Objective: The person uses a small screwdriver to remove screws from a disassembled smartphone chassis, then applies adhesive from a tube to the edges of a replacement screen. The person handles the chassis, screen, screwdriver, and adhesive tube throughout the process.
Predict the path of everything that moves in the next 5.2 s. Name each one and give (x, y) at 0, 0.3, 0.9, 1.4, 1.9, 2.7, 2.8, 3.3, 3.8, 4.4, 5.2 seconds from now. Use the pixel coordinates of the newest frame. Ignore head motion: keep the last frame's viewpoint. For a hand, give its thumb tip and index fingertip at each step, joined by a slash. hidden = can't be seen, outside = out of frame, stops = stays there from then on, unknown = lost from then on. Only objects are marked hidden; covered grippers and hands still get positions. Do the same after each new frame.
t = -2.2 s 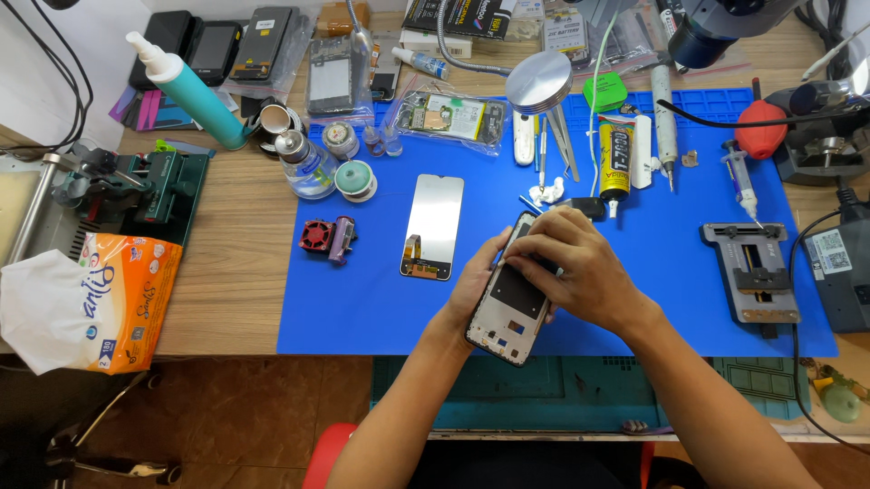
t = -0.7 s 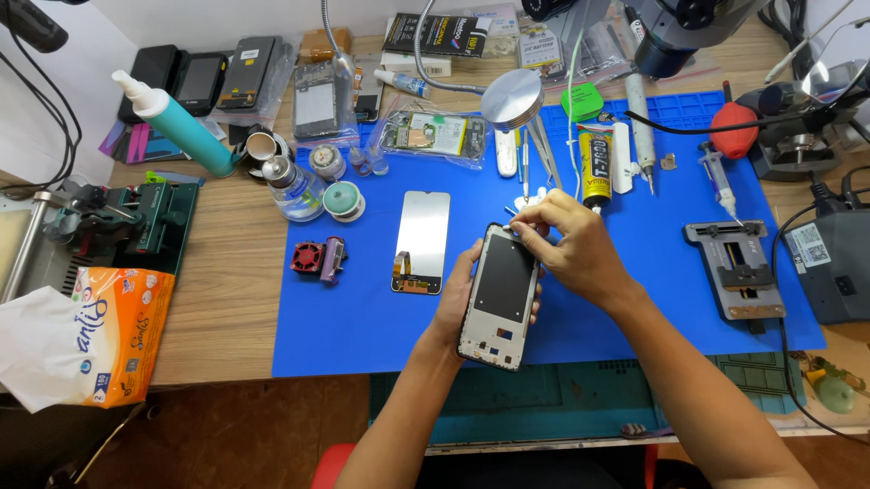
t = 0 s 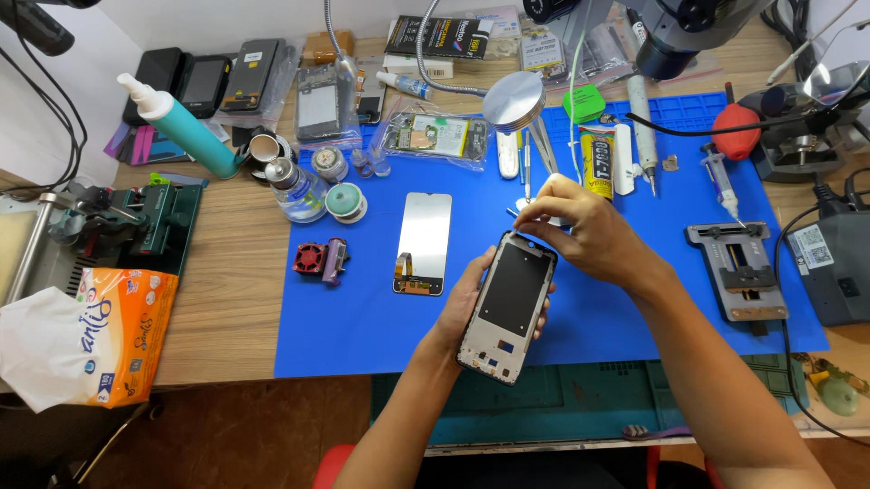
smartphone chassis: (507, 307) (508, 311) (485, 295) (481, 291) (482, 294) (480, 296) (482, 298) (480, 298) (482, 297) (471, 299) (471, 291)
cotton swab: (517, 230) (517, 231) (518, 234) (520, 229) (518, 245) (515, 241) (517, 251) (517, 239) (520, 245) (534, 231) (516, 270)
left hand: (494, 252)/(548, 285) (496, 254)/(548, 290) (470, 245)/(524, 275) (460, 239)/(517, 268) (458, 244)/(515, 269) (455, 247)/(514, 273) (456, 250)/(514, 275) (456, 250)/(512, 272) (456, 249)/(512, 272) (452, 247)/(503, 268) (443, 249)/(501, 263)
right hand: (519, 234)/(517, 233) (507, 242)/(509, 240) (524, 238)/(524, 239) (527, 235)/(527, 237) (524, 248)/(526, 255) (521, 248)/(522, 253) (523, 252)/(524, 261) (522, 246)/(523, 251) (525, 253)/(522, 256) (532, 244)/(530, 241) (522, 276)/(526, 276)

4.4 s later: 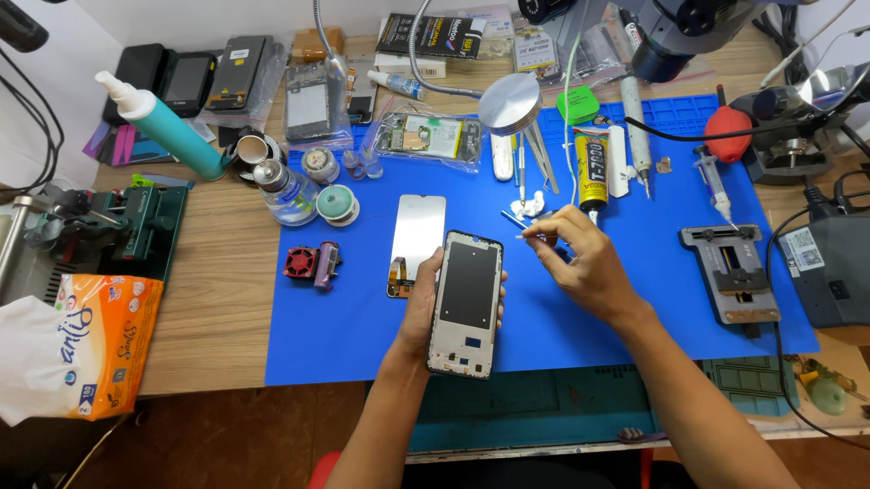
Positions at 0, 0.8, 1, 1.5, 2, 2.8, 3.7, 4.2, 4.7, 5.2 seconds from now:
cotton swab: (530, 236) (512, 276) (520, 293) (520, 293) (520, 293) (520, 293) (520, 293) (520, 293) (520, 293) (524, 240)
thin blue-handled brush: (514, 220) (514, 220) (514, 220) (514, 220) (547, 220) (526, 251) (531, 243) (532, 237) (516, 220) (516, 220)
left hand: (446, 251)/(498, 273) (437, 253)/(496, 267) (419, 249)/(484, 264) (422, 237)/(483, 256) (424, 246)/(478, 248) (446, 247)/(498, 276) (461, 250)/(504, 276) (462, 250)/(503, 274) (428, 246)/(490, 246) (445, 247)/(503, 252)
right hand: (527, 248)/(525, 245) (517, 279)/(521, 280) (594, 231)/(588, 215) (573, 227)/(573, 215) (558, 246)/(567, 243) (495, 245)/(490, 240) (501, 248)/(500, 248) (500, 252)/(502, 256) (564, 267)/(589, 258) (528, 251)/(520, 250)

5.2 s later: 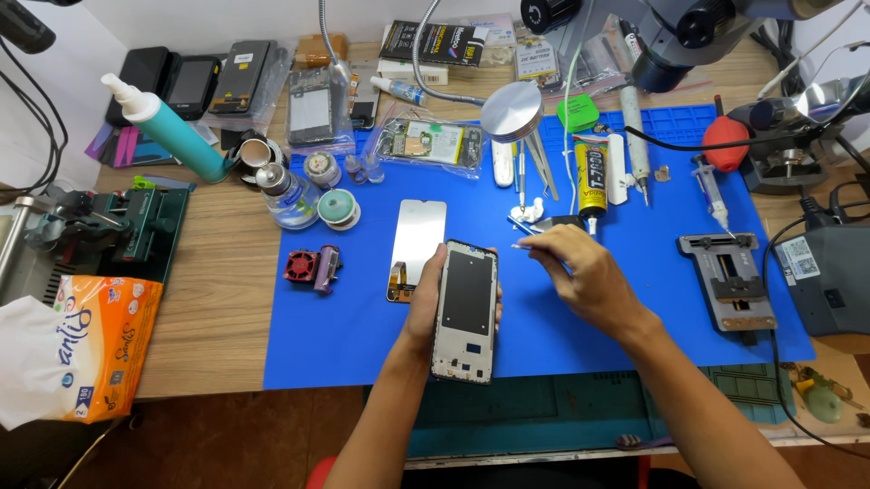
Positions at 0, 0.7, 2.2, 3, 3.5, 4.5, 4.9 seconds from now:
cotton swab: (525, 247) (500, 251) (511, 252) (509, 301) stops
thin blue-handled brush: (522, 227) (522, 227) (522, 227) (555, 238) (541, 263) (534, 281) (537, 270)
left hand: (445, 253)/(503, 258) (448, 257)/(503, 260) (441, 256)/(497, 258) (439, 258)/(493, 260) (452, 258)/(497, 260) (438, 262)/(495, 275) (441, 263)/(490, 257)
right hand: (528, 258)/(520, 257) (507, 259)/(505, 258) (511, 265)/(511, 264) (559, 248)/(567, 238) (501, 273)/(502, 262) (493, 265)/(491, 262) (495, 272)/(498, 266)

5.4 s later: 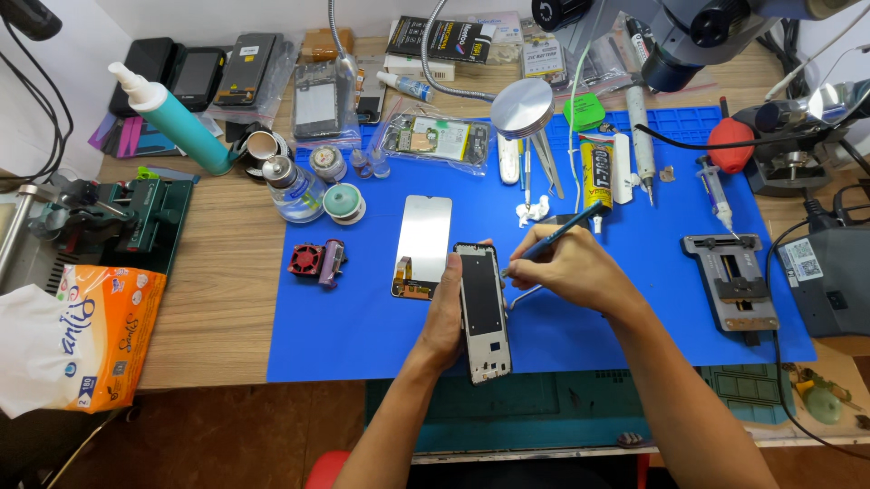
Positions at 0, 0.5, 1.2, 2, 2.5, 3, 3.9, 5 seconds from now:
cotton swab: (523, 296) (523, 296) (504, 251) (502, 247) (524, 267) (528, 277) (538, 268) (538, 268)
thin blue-handled brush: (553, 238) (663, 237) stops
black-handled scraper blade: (567, 220) (567, 220) (567, 220) (567, 220) (567, 220) (567, 220) (567, 220) (600, 208)
left hand: (449, 260)/(497, 255) (440, 260)/(498, 259) (449, 259)/(511, 277) (455, 257)/(514, 275) (444, 259)/(505, 267) (444, 258)/(507, 261) (427, 260)/(490, 260) (440, 265)/(483, 237)
right hand: (509, 281)/(513, 276) (570, 309)/(618, 316) (510, 259)/(511, 258) (508, 257)/(514, 258) (527, 267)/(532, 270) (517, 244)/(523, 264) (595, 287)/(601, 270) (578, 222)/(577, 221)

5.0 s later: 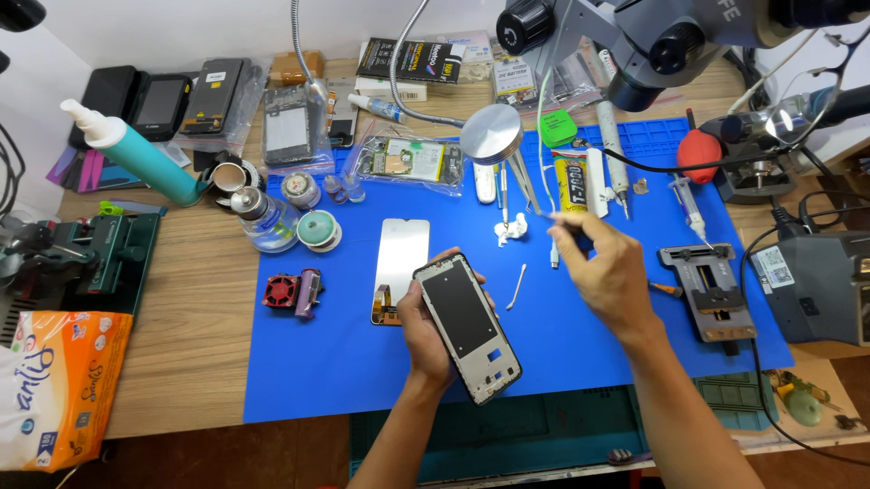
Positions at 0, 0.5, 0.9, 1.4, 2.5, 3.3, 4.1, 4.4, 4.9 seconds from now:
black-handled scraper blade: (571, 231) (489, 287) (489, 288) (486, 290) (490, 290) (491, 290) (483, 286) (484, 287) (524, 276)
left hand: (416, 290)/(459, 259) (432, 287)/(475, 267) (437, 291)/(478, 269) (441, 302)/(467, 263) (436, 302)/(460, 267) (440, 301)/(467, 266) (440, 305)/(460, 263) (440, 305)/(462, 263) (404, 291)/(457, 267)
right hand: (553, 240)/(552, 239) (480, 285)/(478, 283) (479, 288)/(480, 285) (474, 287)/(481, 287) (481, 288)/(484, 294) (482, 286)/(483, 285) (478, 281)/(480, 290) (479, 283)/(482, 291) (505, 284)/(509, 258)

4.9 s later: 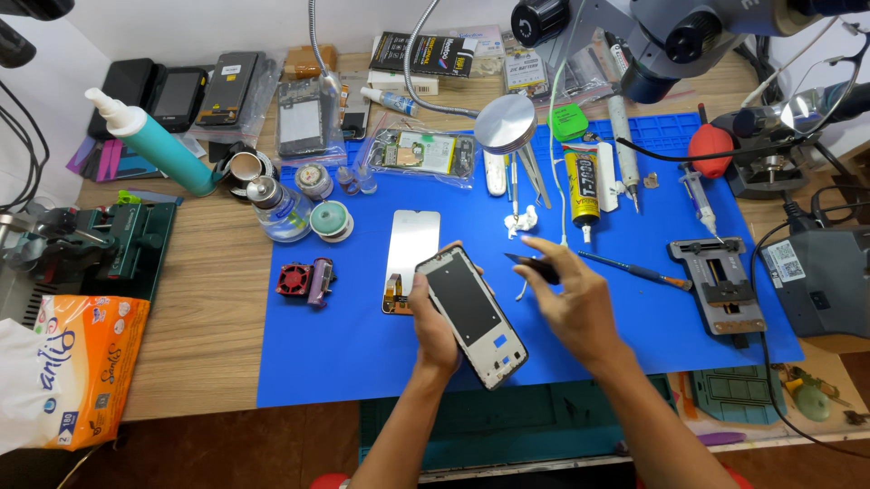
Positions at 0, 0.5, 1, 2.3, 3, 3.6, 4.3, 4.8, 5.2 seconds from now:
smartphone chassis: (470, 314) (475, 322) (485, 323) (487, 321) (488, 326) (482, 326) (483, 328) stops
thin blue-handled brush: (636, 270) (647, 243) (531, 286) (531, 293) (544, 292) (541, 291) (552, 289) (546, 285) (538, 290)
black-handled scraper blade: (537, 268) (588, 284) stops
left hand: (418, 280)/(470, 258) (430, 274)/(482, 259) (445, 284)/(488, 274) (449, 285)/(476, 263) (441, 285)/(480, 270) (440, 281)/(476, 266) (442, 284)/(476, 267) (440, 279)/(489, 269) (450, 284)/(485, 271)
right hand: (518, 276)/(522, 250) (645, 262)/(658, 252) (501, 280)/(512, 274) (504, 284)/(504, 287) (505, 281)/(503, 275) (497, 281)/(493, 270) (506, 274)/(504, 270) (505, 272)/(506, 273) (493, 275)/(492, 280)

